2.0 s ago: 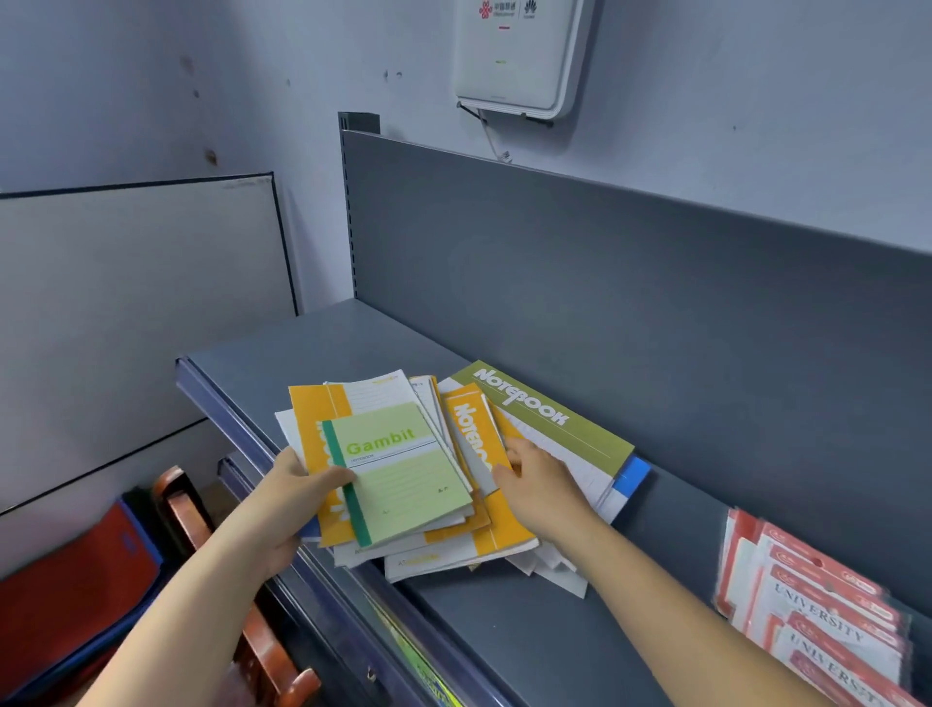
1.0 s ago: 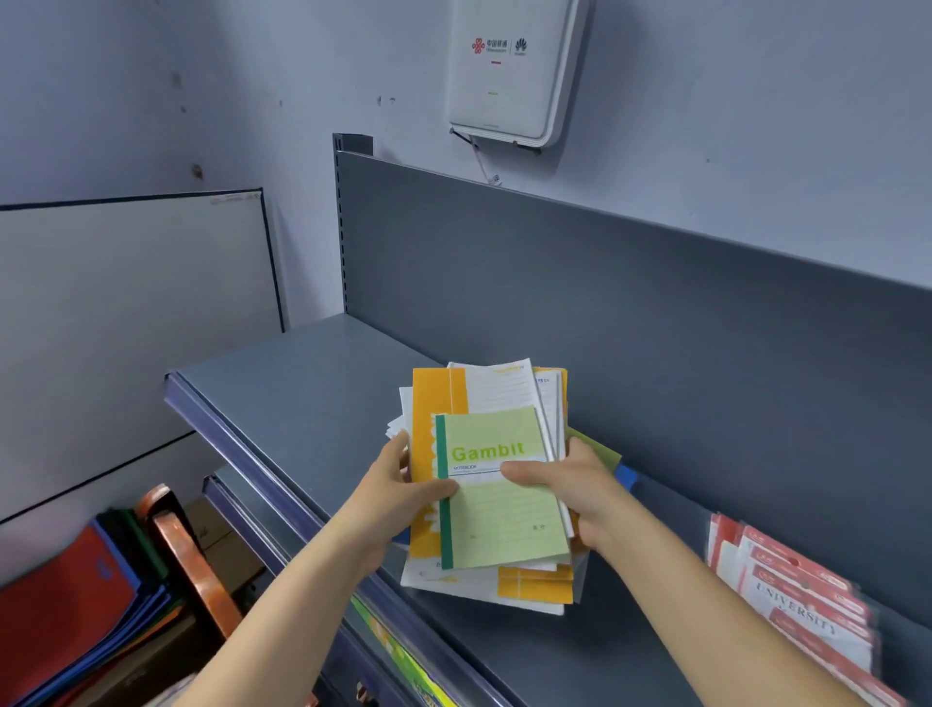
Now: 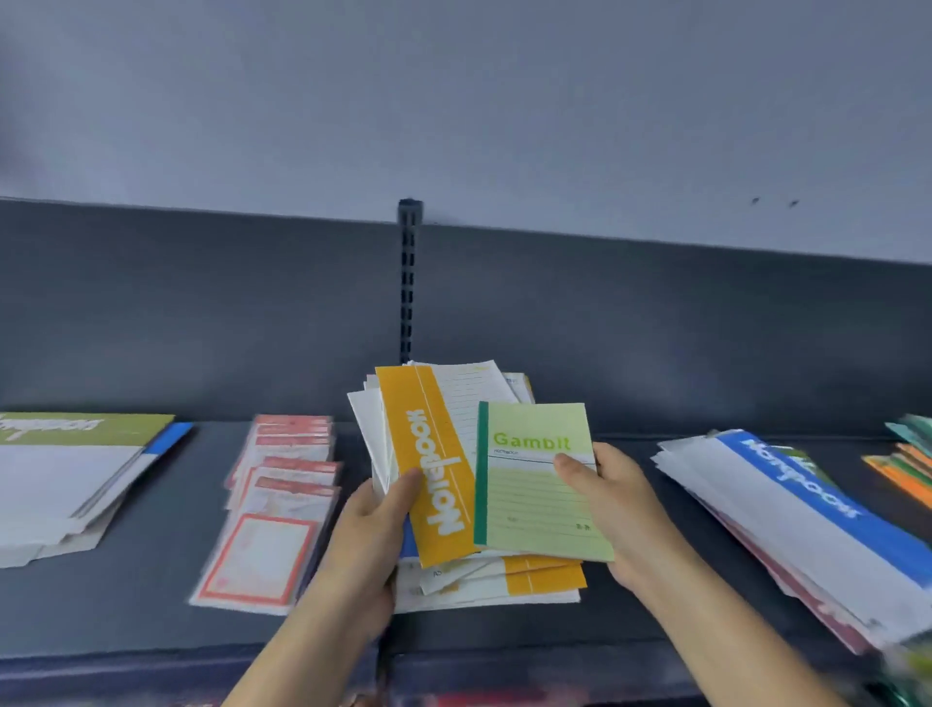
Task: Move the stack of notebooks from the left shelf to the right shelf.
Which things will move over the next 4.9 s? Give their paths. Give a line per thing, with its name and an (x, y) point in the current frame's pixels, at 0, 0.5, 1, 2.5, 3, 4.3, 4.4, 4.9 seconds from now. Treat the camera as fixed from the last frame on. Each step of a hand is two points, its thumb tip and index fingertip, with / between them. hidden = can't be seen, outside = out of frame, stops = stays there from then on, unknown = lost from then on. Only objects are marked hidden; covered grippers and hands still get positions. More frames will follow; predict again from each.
green Gambit notebook: (539, 481) (853, 565) outside outside stops
notebook stack with yellow-striped top cover: (451, 474) (718, 488) (841, 440) (821, 454) (848, 454) outside outside outside
left hand: (424, 471)/(438, 473) (701, 487)/(695, 482) (813, 423)/(802, 426) (849, 472)/(785, 457) (842, 438)/(807, 446) outside/(923, 398) outside outside
right hand: (556, 452)/(547, 454) (878, 536)/(866, 534) outside (860, 459)/(833, 448) (879, 461)/(832, 448) outside outside outside

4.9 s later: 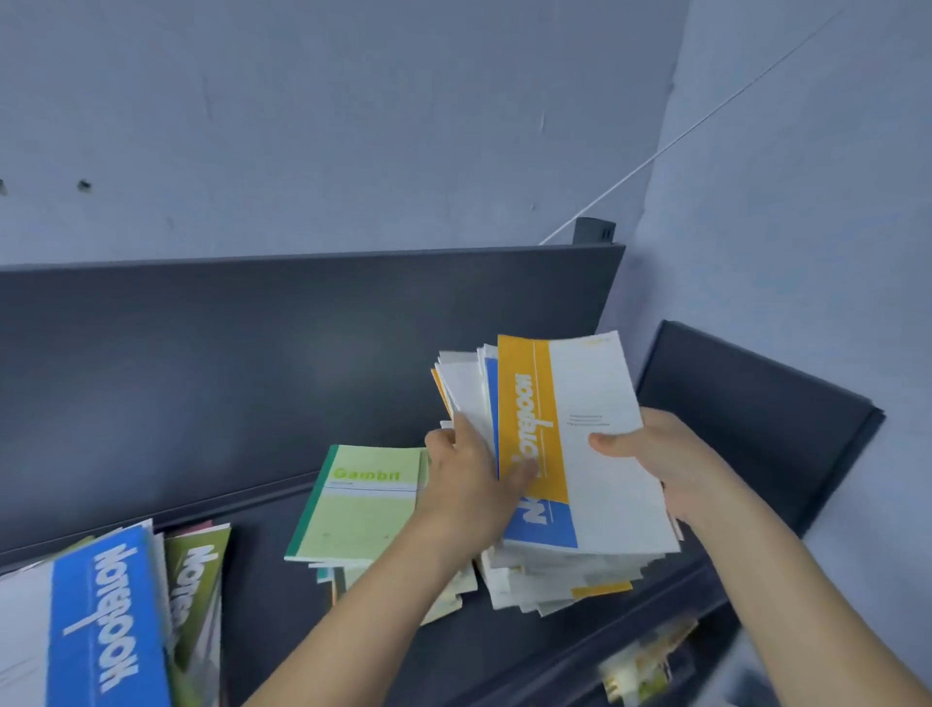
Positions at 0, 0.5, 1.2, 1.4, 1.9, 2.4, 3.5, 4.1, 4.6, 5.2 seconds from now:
notebook stack with yellow-striped top cover: (568, 445) (561, 479) hidden hidden hidden hidden hidden hidden hidden hidden
left hand: (531, 454)/(488, 433) (523, 486)/(514, 473) unknown
right hand: (585, 445)/(574, 422) (565, 475)/(575, 424) outside unknown

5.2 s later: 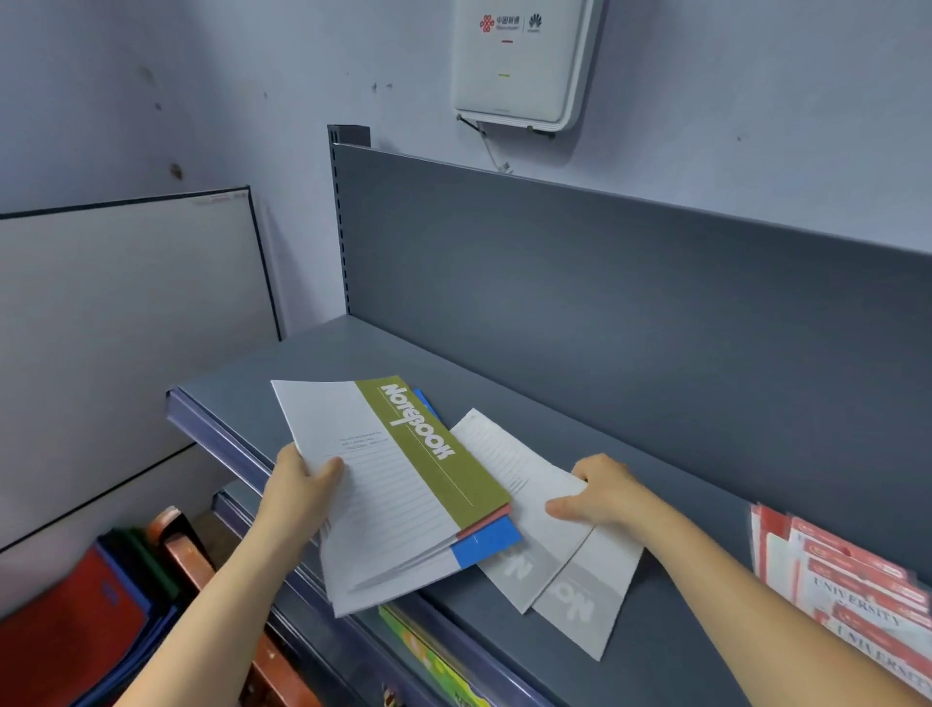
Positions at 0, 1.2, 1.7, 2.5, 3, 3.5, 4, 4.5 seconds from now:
notebook stack with olive-striped top cover: (390, 485) outside hidden hidden hidden hidden hidden hidden

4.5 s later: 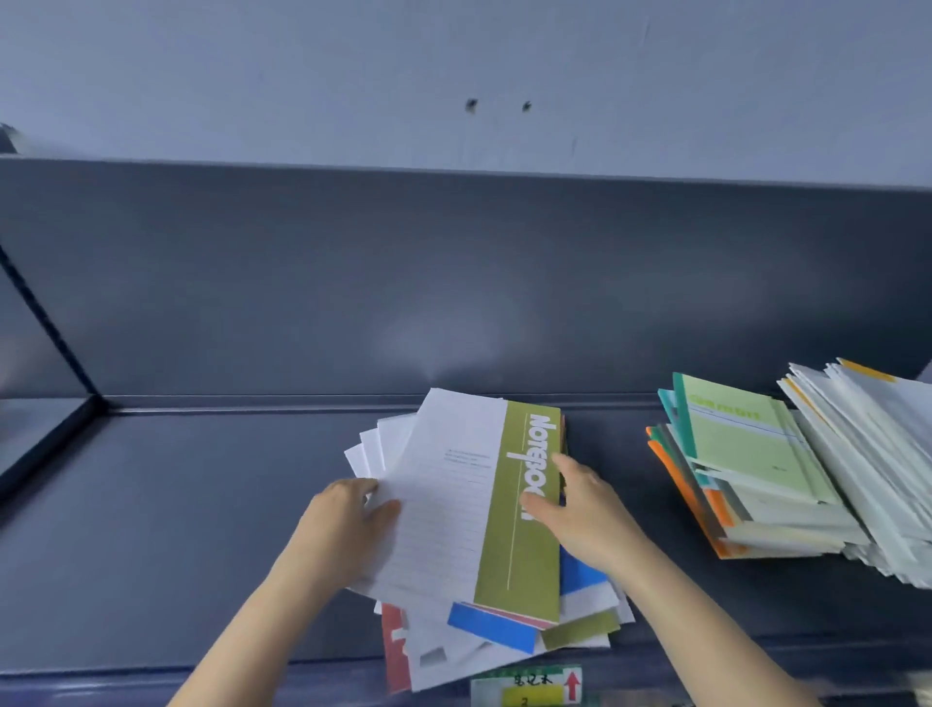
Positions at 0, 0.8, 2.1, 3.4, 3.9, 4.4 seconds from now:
notebook stack with olive-striped top cover: (469, 503) (447, 504) (155, 445) (203, 510) (211, 509) (211, 509)
notebook stack with blue-striped top cover: (575, 576) (551, 545) (271, 353) (195, 605) hidden hidden
red-striped notebook bunch: hidden hidden (257, 564) (257, 564) (257, 564) (417, 559)
left hand: (387, 497)/(369, 517) (374, 508)/(372, 526) (121, 486)/(56, 406) (154, 496)/(137, 516) (226, 482)/(245, 450) (407, 525)/(431, 482)
right hand: (522, 488)/(525, 454) (493, 497)/(512, 488) (240, 441)/(256, 384) (269, 507)/(269, 513) (326, 496)/(354, 471) (474, 566)/(529, 524)

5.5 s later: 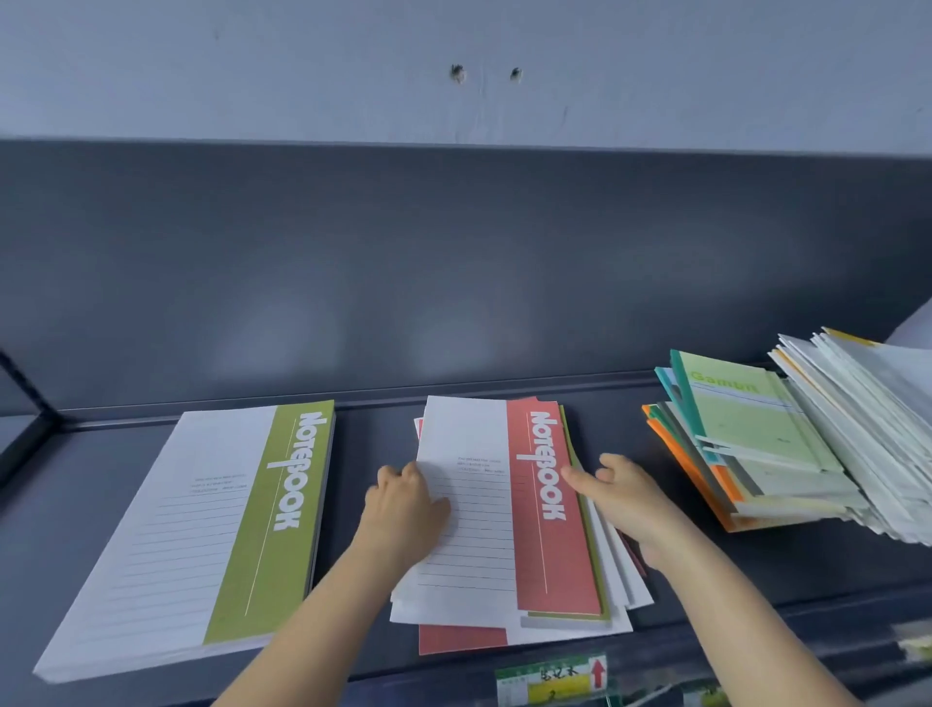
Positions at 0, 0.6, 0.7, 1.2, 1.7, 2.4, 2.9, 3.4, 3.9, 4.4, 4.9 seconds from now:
red-striped notebook bunch: (502, 507) (493, 509) (491, 513) (477, 414) (485, 407) (500, 394) (551, 395) (535, 404) (390, 437) (224, 518) (263, 612)
large gray-striped notebook: hidden hidden hidden hidden hidden (403, 405) (433, 401) (409, 413) (53, 406) outside outside
bunch of olive, red and blue notebooks: (585, 547) (596, 535) (599, 536) hidden hidden (397, 377) (394, 382) (381, 386) outside outside outside
left hand: (436, 491)/(419, 476) (452, 499)/(427, 474) (453, 502)/(423, 468) (418, 439)/(393, 378) (389, 411)/(416, 386) (409, 386)/(402, 383) (416, 389)/(409, 380) (417, 400)/(398, 379) outside outside outside
right hand: (556, 464)/(599, 449) (538, 475)/(542, 475) (537, 478)/(539, 473) (539, 418)/(550, 382) (553, 405)/(566, 387) (586, 396)/(588, 380) (608, 393)/(614, 383) (607, 398)/(607, 398) (462, 390)/(460, 396) (308, 455)/(311, 456) (197, 433)/(209, 449)

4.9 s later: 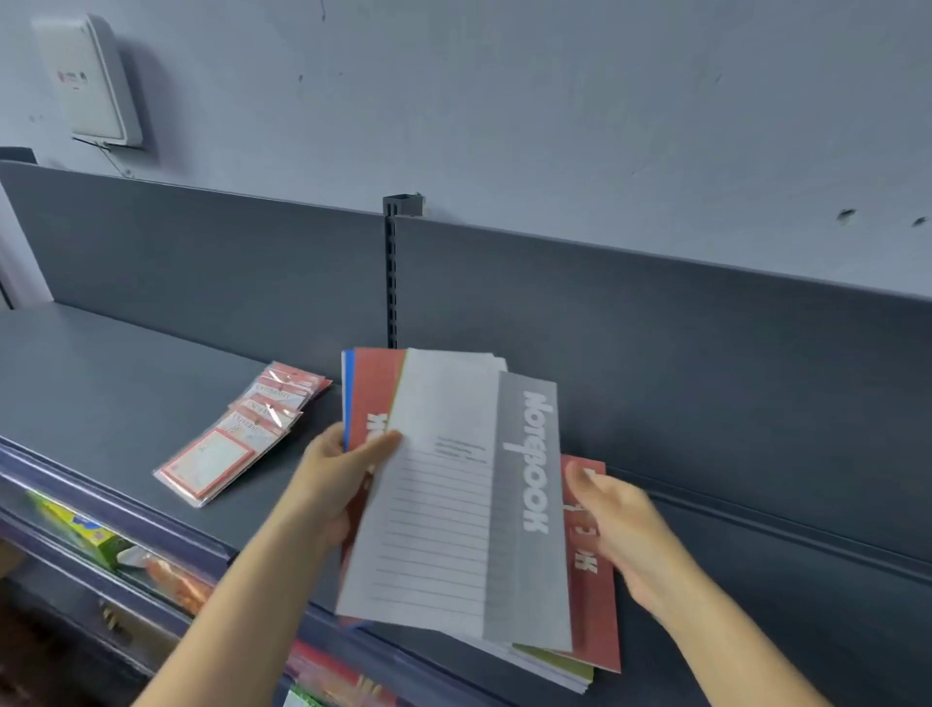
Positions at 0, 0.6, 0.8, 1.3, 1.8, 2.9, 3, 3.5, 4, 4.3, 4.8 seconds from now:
large gray-striped notebook: (463, 499) (535, 521) (543, 525) (541, 553) (550, 570) (588, 675) stops
bunch of olive, red and blue notebooks: (374, 401) (431, 491) (417, 481) (344, 421) (418, 453) (543, 506) (544, 507) (569, 495) (586, 465) (632, 453) (599, 490)
single red-striped notebook: hidden hidden hidden hidden hidden hidden hidden hidden (462, 462) (462, 447) (346, 447)
left hand: (400, 440)/(394, 435) (429, 441)/(420, 447) (404, 432)/(395, 436) (291, 374)/(281, 381) (351, 398)/(352, 401) (435, 424)/(463, 448) (448, 428)/(484, 451) (471, 431)/(495, 443) (443, 411)/(465, 428) (409, 402)/(426, 412) (270, 404)/(290, 422)
right hand: (555, 469)/(546, 483) (593, 524)/(595, 509) (595, 519)/(591, 508) (598, 549)/(580, 544) (586, 507)/(583, 503) (618, 501)/(606, 488) (606, 500)/(595, 481) (629, 468)/(605, 461) (652, 460)/(632, 449) (695, 449)/(673, 442) (641, 418)/(614, 421)

